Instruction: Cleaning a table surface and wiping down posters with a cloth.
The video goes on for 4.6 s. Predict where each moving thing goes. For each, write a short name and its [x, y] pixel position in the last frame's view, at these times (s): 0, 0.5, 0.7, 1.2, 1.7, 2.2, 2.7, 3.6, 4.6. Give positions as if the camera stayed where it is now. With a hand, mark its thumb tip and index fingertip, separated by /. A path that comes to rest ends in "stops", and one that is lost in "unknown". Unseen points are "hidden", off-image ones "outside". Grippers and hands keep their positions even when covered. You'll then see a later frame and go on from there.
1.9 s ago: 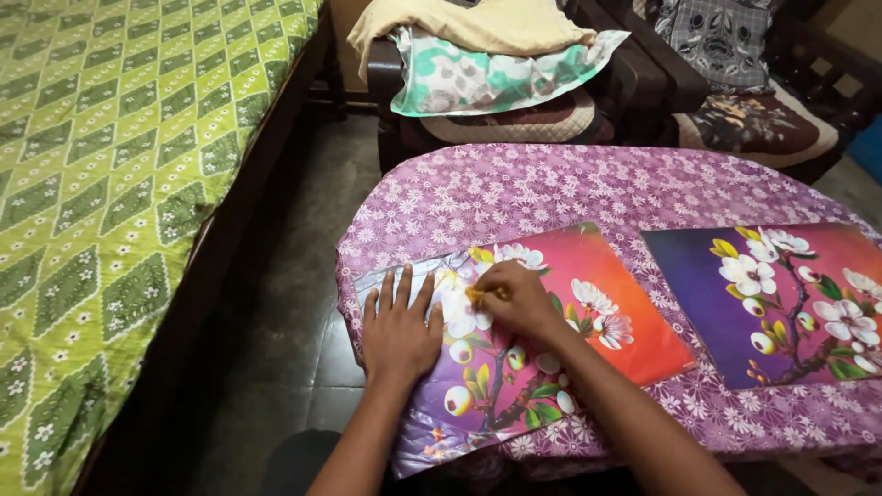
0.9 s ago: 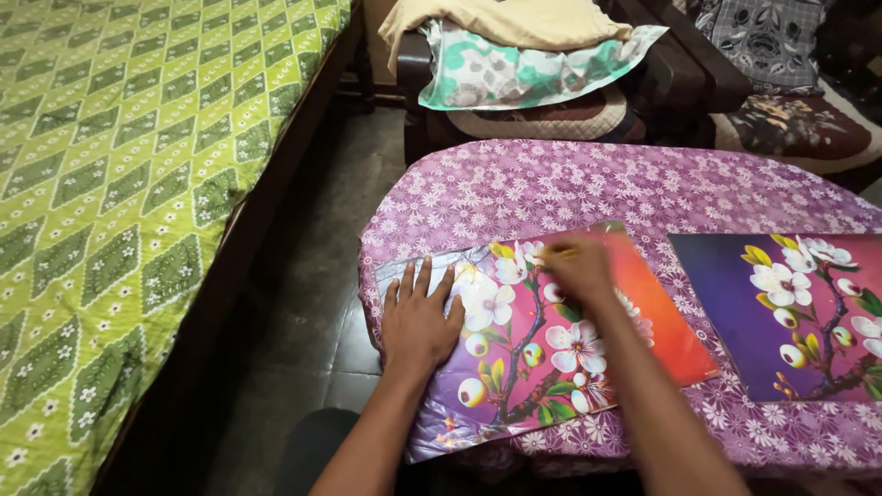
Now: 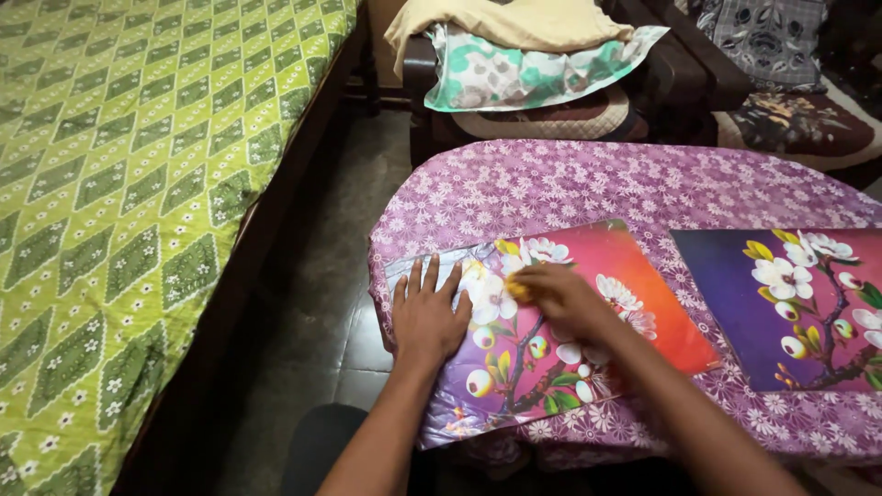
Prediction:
small yellow cloth: [518, 288] [482, 267] [518, 282] [502, 299] [581, 228] [508, 245] [538, 303] [579, 258] [573, 277]
right hand: [538, 290]/[523, 274] [497, 278]/[487, 257] [534, 292]/[518, 272] [524, 309]/[512, 290] [587, 241]/[571, 231] [515, 261]/[503, 240] [554, 311]/[538, 291] [590, 274]/[580, 260] [583, 293]/[570, 280]

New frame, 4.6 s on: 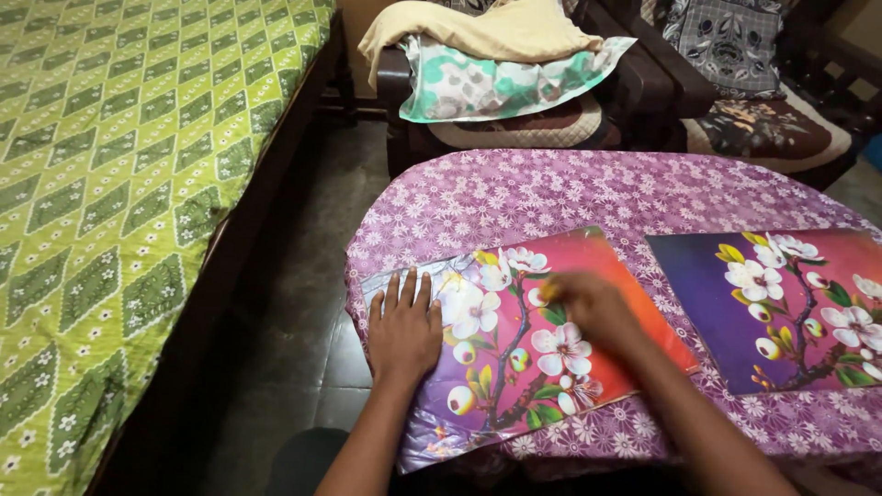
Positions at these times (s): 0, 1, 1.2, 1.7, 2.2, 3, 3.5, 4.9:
small yellow cloth: [550, 291] [572, 257] [571, 255] [484, 274] [495, 249] [567, 254] [577, 258] [557, 242]
left hand: [436, 305]/[422, 275] [436, 311]/[421, 280] [435, 311]/[420, 280] [441, 306]/[409, 281] [436, 304]/[407, 278] [428, 307]/[403, 282] [430, 307]/[406, 291] [431, 306]/[410, 291]
right hand: [560, 306]/[547, 294] [569, 257]/[570, 244] [565, 258]/[567, 242] [498, 284]/[489, 271] [495, 281]/[493, 253] [565, 260]/[565, 252] [564, 270]/[576, 249] [556, 251]/[559, 240]

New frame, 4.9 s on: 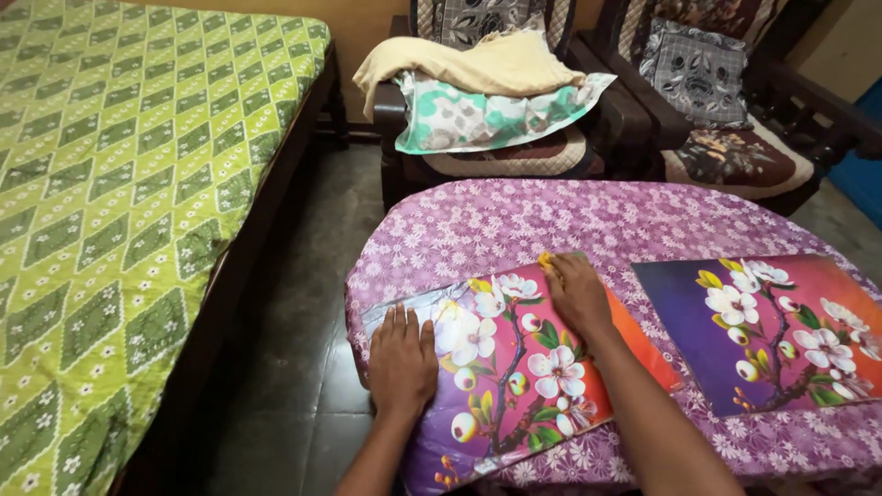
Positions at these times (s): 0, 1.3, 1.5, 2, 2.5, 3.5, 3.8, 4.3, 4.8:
small yellow cloth: [549, 262] [551, 299] [523, 272] [553, 261] [530, 263] [472, 333] [564, 266] [561, 261] [543, 345]
left hand: [428, 324]/[407, 309] [441, 325]/[402, 293] [443, 327]/[404, 294] [437, 322]/[402, 296] [435, 322]/[401, 298] [437, 324]/[402, 302] [435, 323]/[401, 302] [438, 325]/[418, 301] [445, 332]/[429, 297]
right hand: [548, 270]/[550, 260] [561, 311]/[551, 300] [525, 283]/[521, 275] [549, 273]/[541, 262] [531, 275]/[527, 269] [479, 339]/[475, 311] [560, 277]/[563, 261] [560, 263]/[552, 250] [548, 356]/[548, 328]

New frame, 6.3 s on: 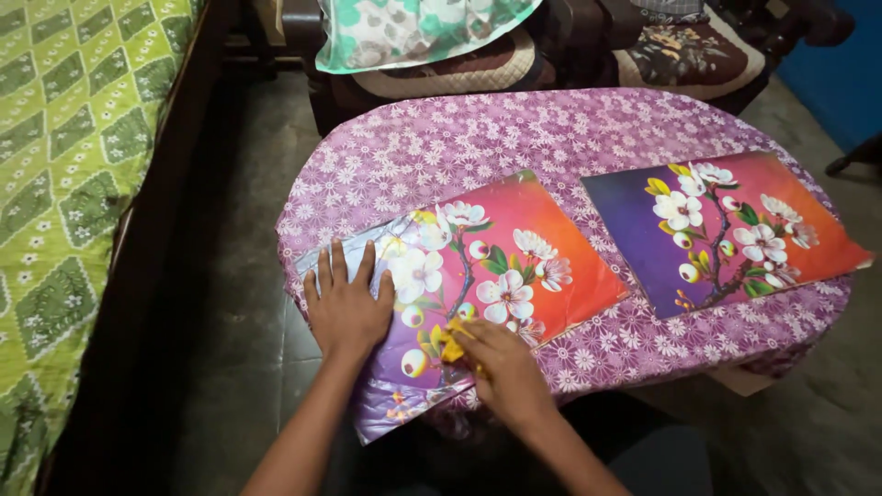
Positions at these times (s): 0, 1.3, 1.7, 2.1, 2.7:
small yellow cloth: [456, 346] [569, 241] [527, 221] [388, 283] [402, 237]
left hand: [386, 274]/[366, 241] [384, 272]/[365, 239] [382, 272]/[363, 239] [375, 270]/[357, 242] [371, 267]/[338, 246]
right hand: [491, 354]/[465, 328] [561, 247]/[554, 240] [531, 234]/[518, 228] [411, 294]/[393, 274] [428, 250]/[413, 237]

